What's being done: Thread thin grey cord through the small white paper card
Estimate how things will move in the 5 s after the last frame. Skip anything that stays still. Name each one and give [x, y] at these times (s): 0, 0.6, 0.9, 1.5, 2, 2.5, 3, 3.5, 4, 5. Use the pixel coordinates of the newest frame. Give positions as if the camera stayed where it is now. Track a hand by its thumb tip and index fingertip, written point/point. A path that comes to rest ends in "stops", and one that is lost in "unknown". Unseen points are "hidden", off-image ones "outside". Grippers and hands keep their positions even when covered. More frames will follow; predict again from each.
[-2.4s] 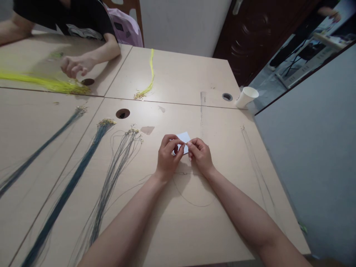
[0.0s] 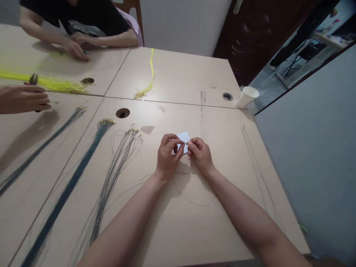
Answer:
small white paper card: [184, 142] [184, 142] [184, 142] [184, 142] [185, 142] [182, 147] [181, 149] [180, 149] [181, 149] [183, 142]
thin grey cord: [192, 202] [192, 203] [192, 202] [192, 202] [192, 202] [192, 215] [193, 221] [188, 220] [188, 220] [193, 206]
left hand: [183, 146]/[183, 145] [183, 146]/[183, 145] [183, 145]/[183, 145] [182, 146]/[184, 144] [183, 145]/[184, 143] [183, 151]/[183, 150] [184, 154]/[183, 153] [183, 154]/[182, 153] [184, 154]/[182, 153] [182, 144]/[183, 144]
right hand: [189, 143]/[189, 147] [189, 143]/[189, 147] [189, 144]/[189, 147] [188, 144]/[189, 148] [189, 144]/[189, 147] [187, 149]/[188, 153] [187, 153]/[187, 156] [185, 153]/[185, 155] [186, 153]/[186, 155] [189, 143]/[188, 146]

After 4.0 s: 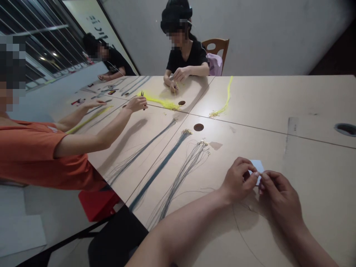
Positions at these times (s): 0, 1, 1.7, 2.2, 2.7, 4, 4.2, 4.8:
small white paper card: [256, 169] [262, 164] [261, 164] [261, 164] [261, 164] [258, 167] stops
thin grey cord: [254, 254] [266, 242] [266, 241] [266, 241] [266, 241] [264, 253] [265, 256] [266, 257]
left hand: [261, 177]/[257, 175] [261, 166]/[261, 165] [262, 168]/[262, 167] [262, 168]/[261, 167] [261, 168]/[262, 167] [263, 172]/[260, 171] stops
right hand: [263, 176]/[261, 178] [271, 167]/[267, 171] [271, 168]/[267, 170] [271, 168]/[267, 170] [271, 168]/[267, 171] [268, 172]/[266, 174] stops

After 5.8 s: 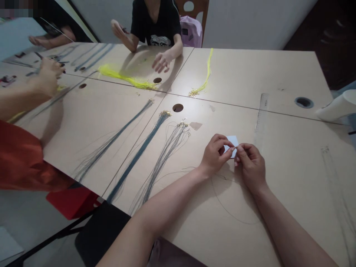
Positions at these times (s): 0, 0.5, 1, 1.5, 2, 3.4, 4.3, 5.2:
thin grey cord: [235, 217] [235, 217] [235, 218] [235, 218] [235, 210] [236, 206] stops

